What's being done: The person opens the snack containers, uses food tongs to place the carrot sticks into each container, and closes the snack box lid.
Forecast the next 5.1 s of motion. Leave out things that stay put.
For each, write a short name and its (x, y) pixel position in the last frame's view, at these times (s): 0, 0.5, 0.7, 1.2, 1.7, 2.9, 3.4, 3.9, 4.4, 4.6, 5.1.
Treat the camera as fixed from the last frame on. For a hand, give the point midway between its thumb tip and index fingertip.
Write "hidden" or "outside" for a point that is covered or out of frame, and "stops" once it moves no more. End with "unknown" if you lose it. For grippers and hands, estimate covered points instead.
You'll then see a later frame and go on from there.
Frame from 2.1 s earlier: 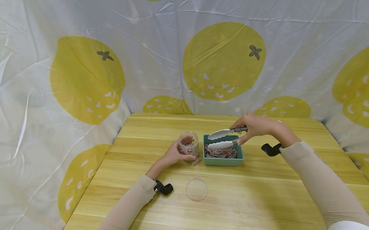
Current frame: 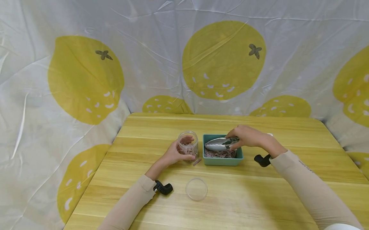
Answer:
metal food tongs with white tips: (224, 143) (225, 143) (226, 142) (229, 135) (227, 126) (205, 130) (203, 131) (210, 129) (227, 136) (227, 140) (228, 146)
bunch of purplish carrot sticks: hidden hidden hidden (220, 134) (217, 125) (196, 130) hidden hidden hidden hidden hidden
right hand: (225, 144) (227, 144) (228, 142) (233, 137) (231, 127) (207, 131) (206, 133) (213, 130) (231, 136) (232, 139) (231, 144)

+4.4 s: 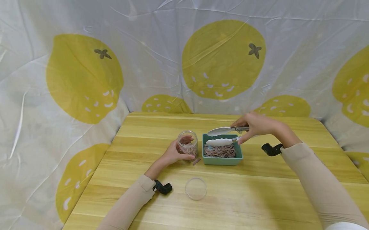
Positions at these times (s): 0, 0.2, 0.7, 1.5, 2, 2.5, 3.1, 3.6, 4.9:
metal food tongs with white tips: (227, 135) (227, 140) (227, 146) (227, 147) (227, 145) (228, 142) (228, 132) (217, 127) (207, 131)
bunch of purplish carrot sticks: hidden hidden hidden hidden hidden hidden (217, 132) (204, 127) hidden
right hand: (230, 135) (231, 138) (230, 144) (230, 147) (228, 146) (230, 143) (231, 133) (220, 128) (210, 131)

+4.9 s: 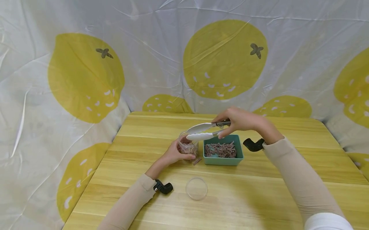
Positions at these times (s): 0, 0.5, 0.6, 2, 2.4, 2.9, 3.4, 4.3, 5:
metal food tongs with white tips: (208, 130) (225, 133) (227, 137) (223, 148) (223, 148) (223, 148) (223, 148) (228, 145) (231, 147)
right hand: (211, 131) (228, 133) (229, 136) (224, 148) (224, 149) (224, 149) (224, 148) (231, 145) (234, 147)

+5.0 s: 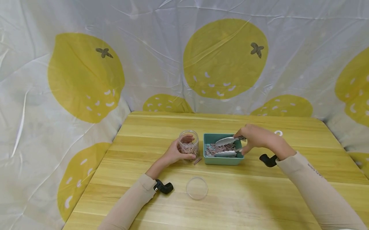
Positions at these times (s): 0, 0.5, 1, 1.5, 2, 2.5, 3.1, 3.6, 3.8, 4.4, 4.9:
metal food tongs with white tips: (231, 146) (231, 146) (230, 148) (230, 148) (231, 148) (231, 145) (232, 141) (232, 134) (231, 129) (213, 125) (204, 130)
bunch of purplish carrot sticks: hidden hidden hidden hidden hidden hidden hidden (220, 134) (218, 130) (200, 125) (194, 132)
right hand: (234, 146) (234, 146) (233, 149) (232, 150) (233, 149) (234, 146) (234, 142) (236, 135) (235, 131) (217, 126) (207, 131)

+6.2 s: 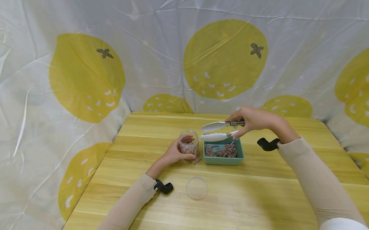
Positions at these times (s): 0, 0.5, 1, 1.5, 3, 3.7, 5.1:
metal food tongs with white tips: (223, 130) (227, 144) (223, 146) (223, 148) (224, 149) (225, 147) (235, 133)
right hand: (225, 130) (229, 142) (225, 146) (225, 148) (226, 149) (227, 148) (238, 135)

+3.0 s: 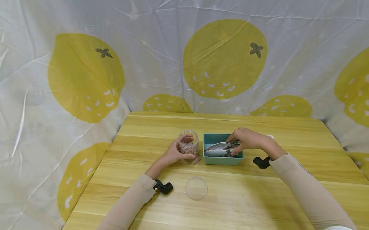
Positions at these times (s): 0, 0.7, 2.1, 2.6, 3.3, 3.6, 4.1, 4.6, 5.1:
metal food tongs with white tips: (224, 149) (224, 147) (235, 133) (225, 124) (209, 126) (207, 129) stops
bunch of purplish carrot sticks: hidden hidden (216, 139) (207, 131) (190, 137) (189, 138) (188, 140) hidden hidden
right hand: (225, 149) (227, 148) (238, 135) (230, 126) (212, 128) (209, 130) stops

